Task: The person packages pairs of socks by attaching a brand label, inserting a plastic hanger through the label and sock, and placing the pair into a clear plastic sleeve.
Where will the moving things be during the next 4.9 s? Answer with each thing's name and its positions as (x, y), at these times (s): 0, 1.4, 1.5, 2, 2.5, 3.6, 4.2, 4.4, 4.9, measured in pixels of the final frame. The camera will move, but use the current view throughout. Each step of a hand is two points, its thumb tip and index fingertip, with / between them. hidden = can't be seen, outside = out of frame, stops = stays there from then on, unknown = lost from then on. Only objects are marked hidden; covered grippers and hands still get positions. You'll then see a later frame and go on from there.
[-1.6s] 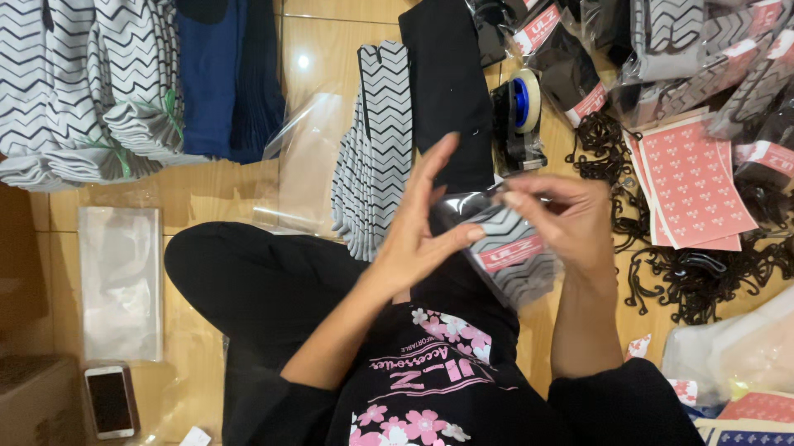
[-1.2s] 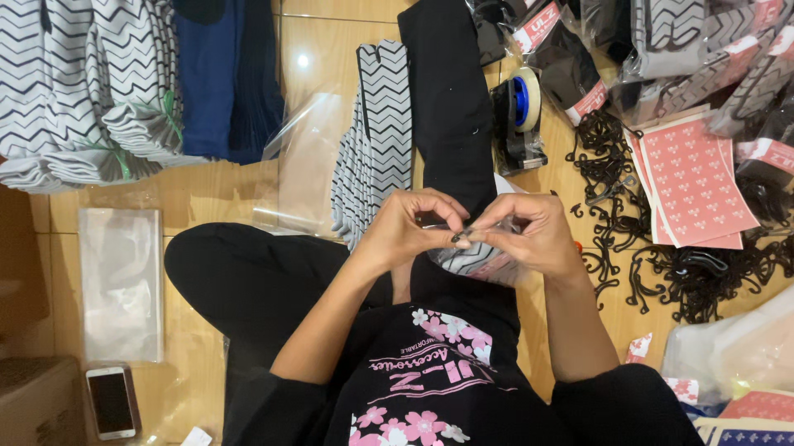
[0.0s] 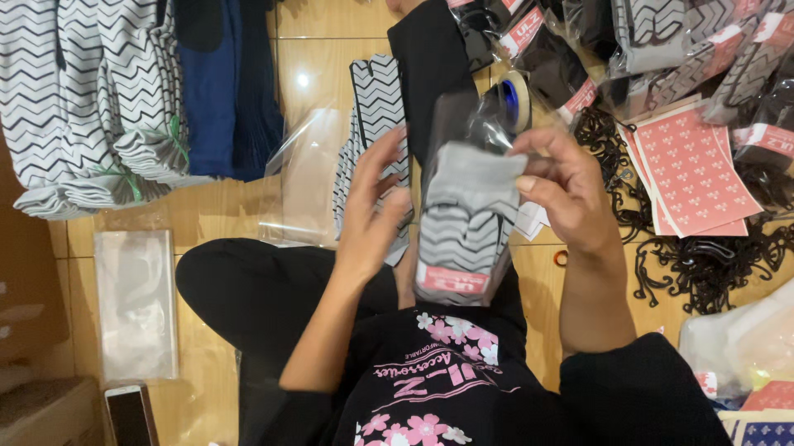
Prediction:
zigzag socks packaged in clear sleeve: (465, 225) (469, 168) (473, 171) (472, 173) (473, 165) (498, 180) (517, 56) outside outside
grey zigzag sock pair: (381, 118) (381, 118) (381, 118) (381, 118) (381, 118) (381, 118) (381, 118) (376, 125) (378, 164)
left hand: (404, 184)/(394, 140) (449, 216)/(435, 220) (454, 218)/(440, 223) (445, 219)/(434, 223) (435, 212)/(423, 217) (492, 234)/(480, 175) (454, 264)/(490, 246) (565, 257)/(608, 251) (392, 153)/(400, 153)
right hand: (519, 176)/(515, 145) (498, 202)/(499, 200) (474, 226)/(477, 218) (484, 214)/(490, 204) (521, 155)/(529, 153) (507, 211)/(508, 170) (431, 60)/(434, 54) (388, 62)/(374, 50) (382, 196)/(396, 153)

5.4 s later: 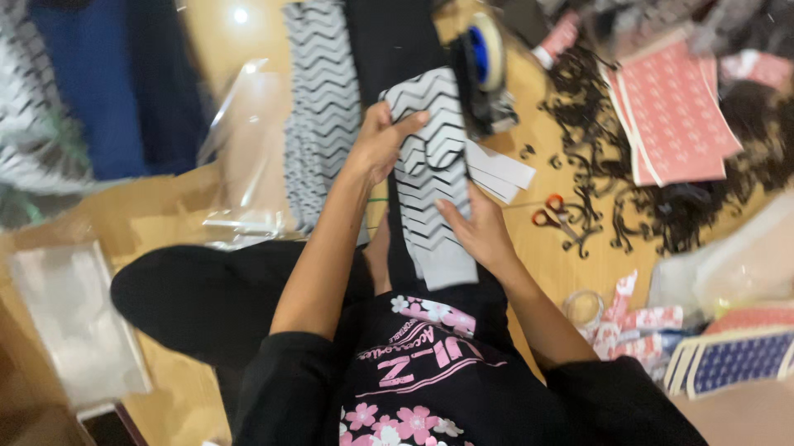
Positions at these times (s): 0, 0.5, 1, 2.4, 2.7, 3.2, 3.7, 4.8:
grey zigzag sock pair: (432, 167) (440, 192) (444, 195) (443, 203) (478, 238) (461, 236) (465, 232) (471, 235)
black plastic sock hanger: hidden hidden (655, 110) hidden (428, 162) (429, 158) (440, 158) (447, 147)
pink and white brand label: (499, 171) (499, 171) (499, 171) (499, 171) (499, 171) (519, 163) (499, 183) (466, 196)
left hand: (423, 119)/(415, 115) (441, 167)/(430, 154) (449, 165)/(444, 158) (497, 251)/(420, 181) (443, 250)/(421, 188) (430, 192)/(422, 175) (410, 183)/(414, 155) (447, 183)/(436, 194)
right hand: (438, 201)/(444, 181) (531, 178)/(527, 160) (664, 117)/(668, 88) (448, 233)/(480, 154) (524, 157)/(524, 146) (536, 163)/(537, 160) (492, 179)/(485, 168) (506, 128)/(512, 116)

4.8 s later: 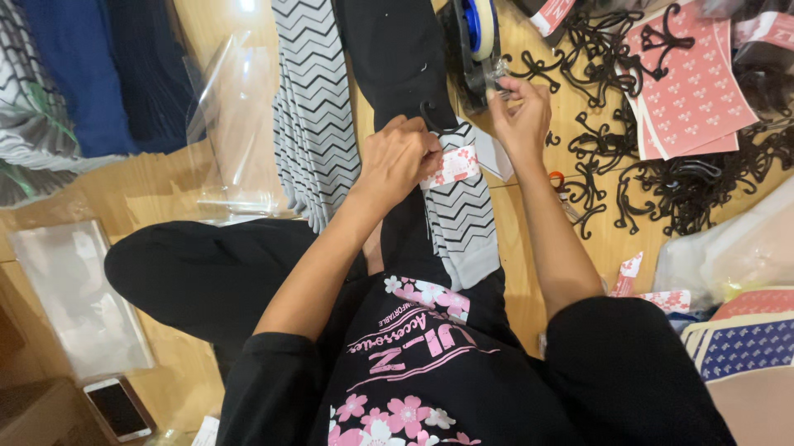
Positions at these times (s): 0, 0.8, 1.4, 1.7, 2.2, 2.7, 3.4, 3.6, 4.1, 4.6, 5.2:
grey zigzag sock pair: (459, 208) (464, 208) (464, 206) (459, 203) (467, 202) (433, 226) (407, 188) (388, 174) (383, 122) (444, 133) (435, 212)
black plastic sock hanger: (429, 115) (430, 116) (433, 115) (429, 115) (411, 127) (384, 145) (365, 102) (330, 80) hidden hidden (425, 195)
pink and white brand label: (452, 167) (448, 171) (441, 167) (438, 168) (454, 164) (423, 222) (400, 176) (371, 154) (339, 80) (437, 141) (410, 137)
clear plastic sleeve: (236, 130) (236, 130) (236, 130) (236, 130) (247, 139) (309, 126) (376, 86) (338, 74) (356, 89) (440, 119) (435, 213)
left hand: (432, 154)/(420, 165) (437, 155)/(426, 154) (432, 145)/(432, 149) (414, 148)/(417, 123) (245, 148)/(237, 160) (306, 141)/(262, 97) (364, 172)/(352, 91) (350, 129)/(322, 87) (417, 142)/(387, 109) (451, 212)/(433, 185) (437, 207)/(426, 185)
right hand: (494, 94)/(500, 81) (446, 167)/(476, 167) (451, 169)/(468, 158) (448, 171)/(464, 161) (445, 178)/(470, 153) (445, 218)/(451, 147) (407, 172)/(431, 161) (399, 208)/(419, 218) (446, 169)/(453, 110) (496, 146)/(533, 33) (430, 201)/(436, 186)

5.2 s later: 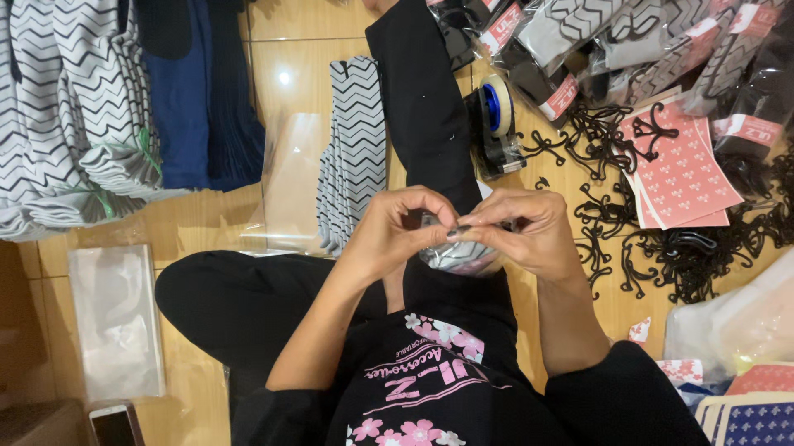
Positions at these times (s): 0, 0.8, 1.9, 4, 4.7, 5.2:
grey zigzag sock pair: (462, 248) (472, 153) (450, 158) (548, 27) (548, 27) hidden
grey zigzag sock pair: (361, 139) (361, 139) (361, 139) (374, 180) (373, 172) (453, 195)
black plastic sock hanger: (455, 232) (357, 197) hidden hidden hidden hidden
pink and white brand label: (438, 191) (405, 183) (450, 116) hidden hidden hidden
clear plastic sleeve: (462, 248) (491, 145) (450, 155) (548, 27) (548, 27) hidden
left hand: (466, 241)/(457, 223) (353, 208)/(358, 211) (427, 213)/(418, 223) (365, 244)/(355, 194) (356, 179)/(387, 180) (451, 191)/(458, 149)
right hand: (459, 236)/(466, 224) (536, 147)/(566, 115) (466, 225)/(472, 224) (379, 83)/(397, 40) (387, 107)/(368, 95) (428, 214)/(440, 187)

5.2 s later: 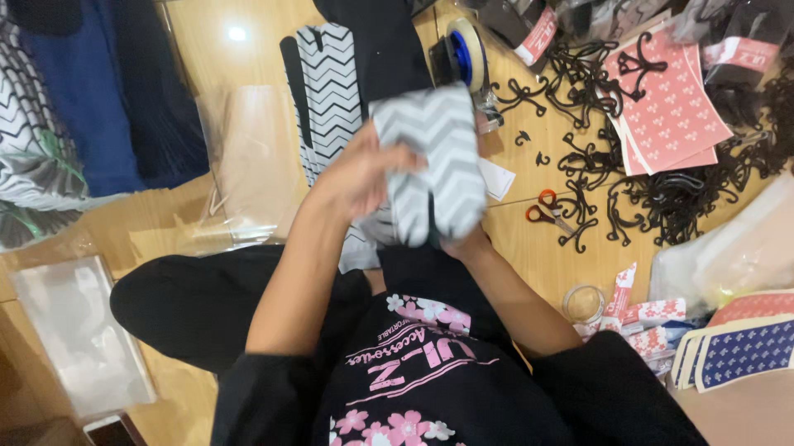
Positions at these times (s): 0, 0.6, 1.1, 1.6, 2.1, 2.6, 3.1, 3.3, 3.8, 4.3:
grey zigzag sock pair: (428, 167) (428, 194) (432, 198) (442, 205) (419, 212) (439, 230) (449, 241) (444, 232) stops
black plastic sock hanger: hidden hidden (576, 56) (435, 140) (386, 155) (415, 154) (443, 163) (425, 152) (436, 155) (414, 154)
pink and white brand label: (496, 180) (496, 180) (496, 180) (496, 180) (485, 175) (477, 173) (439, 154) (480, 182) (442, 213) (433, 202)
left hand: (423, 168)/(427, 116) (418, 169)/(416, 152) (414, 145)/(420, 160) (430, 160)/(411, 188) (413, 237)/(359, 168) (413, 184)/(405, 168) (425, 197)/(423, 179) (389, 185)/(391, 152) (427, 208)/(431, 203) (421, 189)/(417, 187)
right hand: (401, 196)/(412, 162) (474, 224)/(457, 210) (549, 80)/(556, 71) (472, 134)/(441, 127) (463, 188)/(458, 165) (494, 172)/(495, 164) (505, 160)/(509, 148) (486, 179)/(483, 173) (467, 188)/(463, 182) (449, 194)/(447, 191)

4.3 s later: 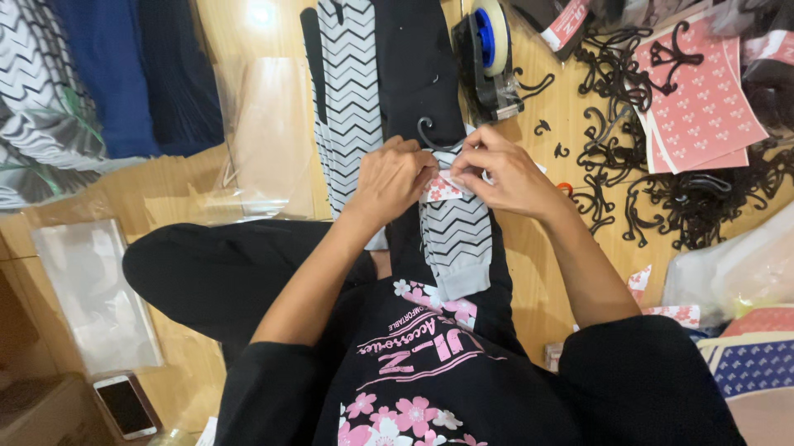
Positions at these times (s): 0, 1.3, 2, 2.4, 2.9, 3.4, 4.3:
grey zigzag sock pair: (455, 221) (462, 222) (463, 216) (465, 218) (461, 212) (485, 168) (473, 118)
black plastic sock hanger: (428, 135) (425, 137) (428, 136) (431, 135) (424, 133) (465, 88) (460, 16)
pink and white brand label: (444, 187) (445, 185) (456, 181) (457, 183) (446, 180) (473, 148) (464, 79)
clear plastic sleeve: (267, 136) (267, 136) (267, 136) (267, 136) (267, 136) (270, 136) (339, 131)
left hand: (433, 173)/(429, 171) (435, 170)/(433, 173) (435, 171)/(430, 176) (442, 169)/(436, 171) (410, 155)/(413, 150) (278, 155)/(282, 152) (329, 156)/(320, 119)
right hand: (460, 179)/(459, 176) (454, 176)/(455, 171) (497, 97)/(499, 102) (484, 156)/(489, 163) (472, 180)/(487, 159) (479, 149)/(499, 113) (482, 85)/(529, 22)

